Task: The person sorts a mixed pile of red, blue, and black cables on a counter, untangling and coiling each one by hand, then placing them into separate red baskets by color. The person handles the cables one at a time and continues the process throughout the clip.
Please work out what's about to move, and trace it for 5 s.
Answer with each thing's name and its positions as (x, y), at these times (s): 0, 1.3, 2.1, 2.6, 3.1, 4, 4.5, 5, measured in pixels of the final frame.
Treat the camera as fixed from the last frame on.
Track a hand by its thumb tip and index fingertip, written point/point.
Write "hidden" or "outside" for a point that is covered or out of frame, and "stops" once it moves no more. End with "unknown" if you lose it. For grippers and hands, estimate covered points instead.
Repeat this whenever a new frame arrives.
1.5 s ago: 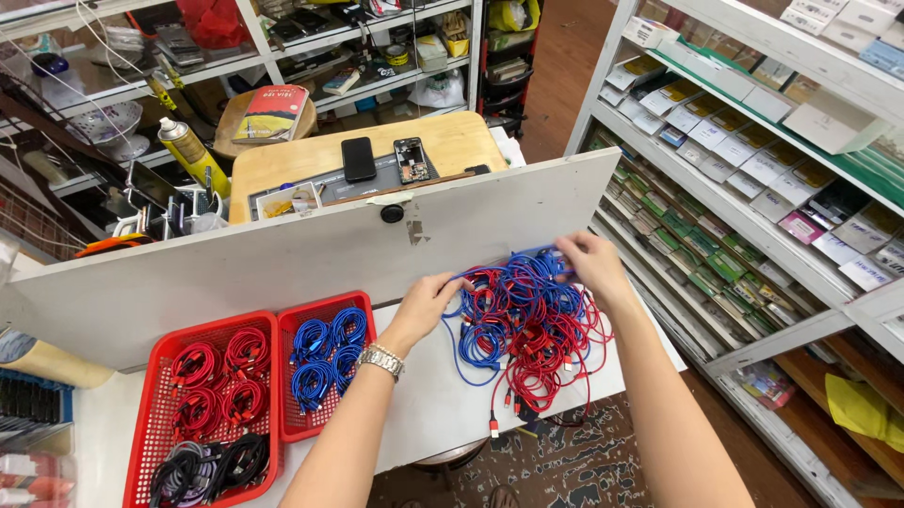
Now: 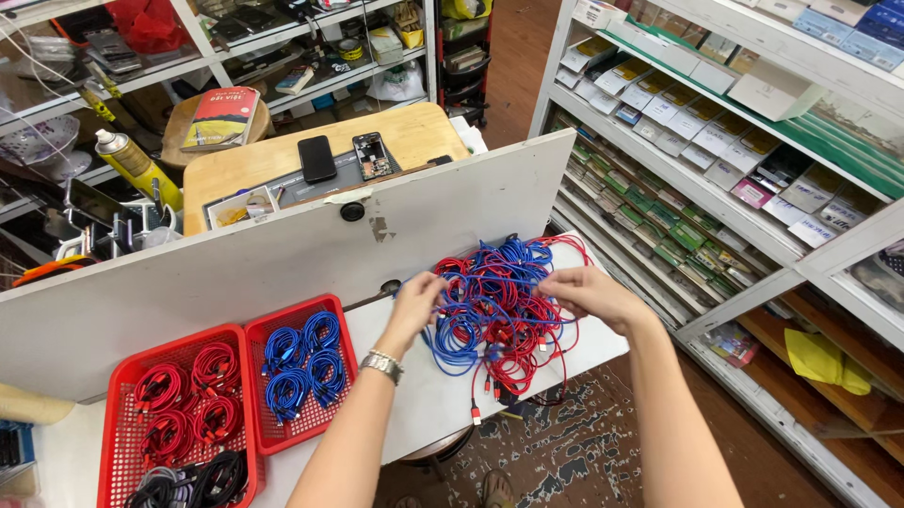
blue braided charging cable: (492, 286) (470, 294) (438, 293) (437, 319) (457, 295) (475, 294) (445, 257) (465, 260)
left hand: (451, 282)/(456, 291) (393, 279)/(397, 293) (426, 298)/(436, 301) (429, 288)/(441, 293) (452, 297)/(464, 306) (453, 298)/(460, 304) (430, 262)/(448, 280) (446, 288)/(460, 315)
right hand: (537, 290)/(532, 295) (597, 289)/(590, 290) (567, 269)/(578, 248) (466, 320)/(464, 325) (483, 291)/(484, 277) (496, 284)/(493, 299) (498, 280)/(490, 288) (507, 233)/(498, 248)

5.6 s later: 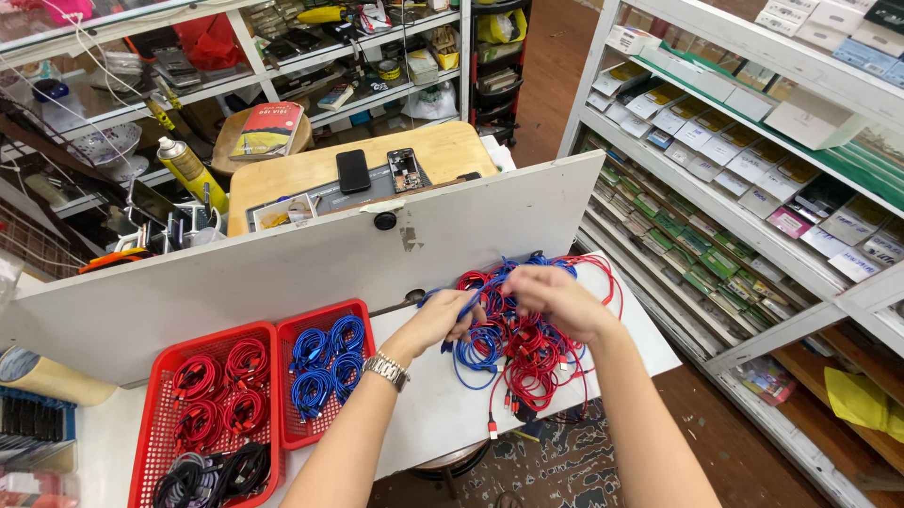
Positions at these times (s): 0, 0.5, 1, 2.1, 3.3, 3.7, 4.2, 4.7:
blue braided charging cable: (480, 292) (457, 256) (450, 258) (454, 309) (453, 317) (472, 316) (374, 337) (313, 377)
left hand: (474, 289)/(479, 318) (479, 262)/(485, 278) (453, 251)/(467, 259) (440, 296)/(444, 321) (455, 302)/(460, 321) (470, 307)/(466, 316) (372, 337)/(363, 329) (300, 396)/(299, 379)
right hand: (512, 286)/(505, 297) (483, 334)/(477, 349) (468, 333)/(453, 344) (487, 302)/(477, 301) (462, 316)/(466, 286) (468, 312)/(472, 310) (390, 344)/(389, 328) (326, 367)/(324, 356)

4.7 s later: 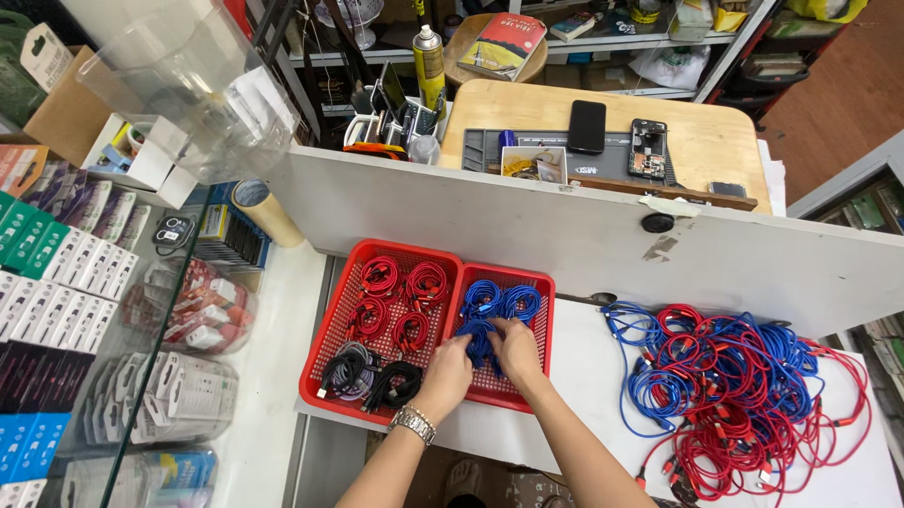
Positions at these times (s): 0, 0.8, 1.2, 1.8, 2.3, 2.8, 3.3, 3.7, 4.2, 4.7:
blue braided charging cable: (477, 339) (492, 353) stops
blue braided charging cable: hidden hidden (700, 369) (761, 338) (839, 378) (800, 407) (796, 399) (780, 401) (830, 359) (826, 403)
left hand: (464, 354)/(466, 335) (583, 359)/(581, 353) (714, 411)/(693, 371) (720, 377)/(716, 378) (761, 394)/(739, 362) (769, 384)/(755, 383) (743, 384)/(727, 396) (764, 395)/(749, 416) (833, 372)/(854, 403) (789, 402)/(768, 433)
right hand: (492, 336)/(492, 322) (633, 401)/(649, 388) (720, 366)/(703, 373) (891, 373)/(840, 351) outside/(894, 364) (858, 433)/(827, 422) outside (842, 422)/(817, 415) (843, 424)/(819, 415) outside/(867, 414)

